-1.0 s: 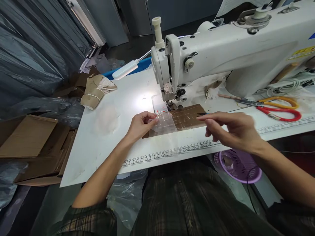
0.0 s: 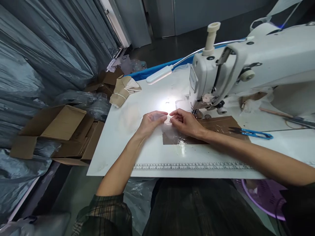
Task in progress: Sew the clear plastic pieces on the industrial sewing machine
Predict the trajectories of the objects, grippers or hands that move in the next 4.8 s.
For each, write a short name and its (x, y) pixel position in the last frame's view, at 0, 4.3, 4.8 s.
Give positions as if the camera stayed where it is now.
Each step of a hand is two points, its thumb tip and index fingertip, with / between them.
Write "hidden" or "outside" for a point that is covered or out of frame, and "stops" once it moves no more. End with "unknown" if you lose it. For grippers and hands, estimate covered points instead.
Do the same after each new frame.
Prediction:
translucent plastic piece: (168, 127) (192, 144) (187, 137)
left hand: (168, 117)/(167, 116) (184, 132)/(172, 115) (190, 133)/(186, 131)
right hand: (172, 121)/(170, 118) (202, 156)/(205, 151) (210, 135)/(204, 134)

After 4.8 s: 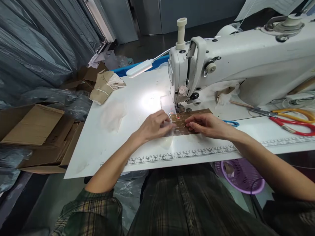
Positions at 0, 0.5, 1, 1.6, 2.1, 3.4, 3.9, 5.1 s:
translucent plastic piece: (170, 130) (166, 124) (168, 121) (162, 127) (162, 128) (171, 127) (166, 126) (171, 126)
left hand: (173, 126)/(169, 124) (170, 137)/(159, 137) (172, 126)/(171, 128) (168, 122)/(163, 117) (171, 124)/(165, 116) (174, 132)/(173, 131) (167, 133)/(164, 136) (171, 125)/(168, 125)
right hand: (189, 126)/(185, 126) (172, 118)/(169, 117) (174, 116)/(171, 114) (172, 123)/(170, 124) (171, 124)/(173, 125) (195, 128)/(197, 127) (177, 144)/(177, 146) (189, 114)/(190, 118)

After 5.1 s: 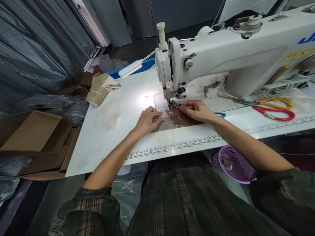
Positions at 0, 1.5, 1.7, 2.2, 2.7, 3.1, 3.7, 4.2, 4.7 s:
translucent plastic piece: (164, 121) (154, 120) (155, 120) (158, 119) (162, 118) stops
left hand: (164, 120)/(161, 120) (164, 125)/(166, 126) (166, 127)/(167, 127) (170, 134)/(171, 134) (168, 138)/(166, 131) (166, 123)/(166, 121) (165, 131)/(165, 129) (165, 131)/(164, 131) (163, 123)/(162, 124)
right hand: (179, 108)/(181, 112) (186, 149)/(182, 150) (198, 172)/(195, 172) (172, 116)/(164, 115) (176, 112)/(169, 113) (178, 113)/(169, 111) (178, 114)/(169, 111) (176, 113)/(169, 110) (179, 116)/(170, 114)

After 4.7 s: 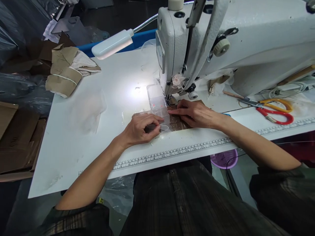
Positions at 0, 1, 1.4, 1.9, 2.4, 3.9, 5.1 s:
translucent plastic piece: (160, 119) (160, 119) (160, 118) (162, 117) (162, 118) (162, 110) (162, 110)
left hand: (161, 128)/(160, 129) (162, 133)/(163, 134) (161, 133)/(162, 134) (164, 134)/(166, 134) (166, 137)/(168, 134) (164, 114)/(167, 103) (165, 115)/(167, 104)
right hand: (180, 117)/(169, 114) (175, 114)/(164, 111) (179, 116)/(169, 114) (180, 113)/(169, 111) (179, 118)/(169, 121) (177, 117)/(168, 115) (178, 117)/(167, 115)

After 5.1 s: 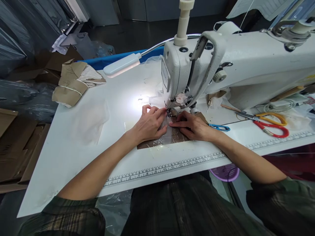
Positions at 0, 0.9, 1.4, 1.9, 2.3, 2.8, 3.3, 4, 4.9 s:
translucent plastic piece: (164, 122) (166, 119) (166, 121) (169, 124) (167, 123) (167, 121) (166, 119) (163, 117) (162, 114)
left hand: (167, 126)/(169, 116) (169, 127)/(168, 119) (165, 120)/(164, 113) (166, 130)/(165, 131) (168, 130)/(168, 129) (169, 132)/(169, 132) (168, 132)/(169, 133) (168, 137)/(170, 132) (169, 136)/(170, 123)
right hand: (180, 128)/(169, 126) (178, 128)/(170, 121) (186, 119)/(178, 118) (181, 129)/(178, 126) (175, 128)/(174, 128) (179, 122)/(170, 120) (179, 123)/(170, 120) (178, 125)/(170, 121) (178, 127)/(169, 122)

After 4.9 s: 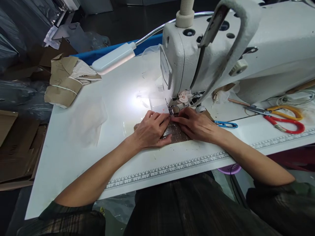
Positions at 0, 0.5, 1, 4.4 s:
translucent plastic piece: (163, 111) (161, 107) (160, 104) hidden
left hand: (172, 135)/(172, 121) (170, 131)/(170, 116) (171, 129)/(169, 113) (142, 120)/(139, 116)
right hand: (181, 125)/(171, 120) (183, 123)/(174, 117) (186, 113)/(182, 114) (215, 158)/(204, 161)

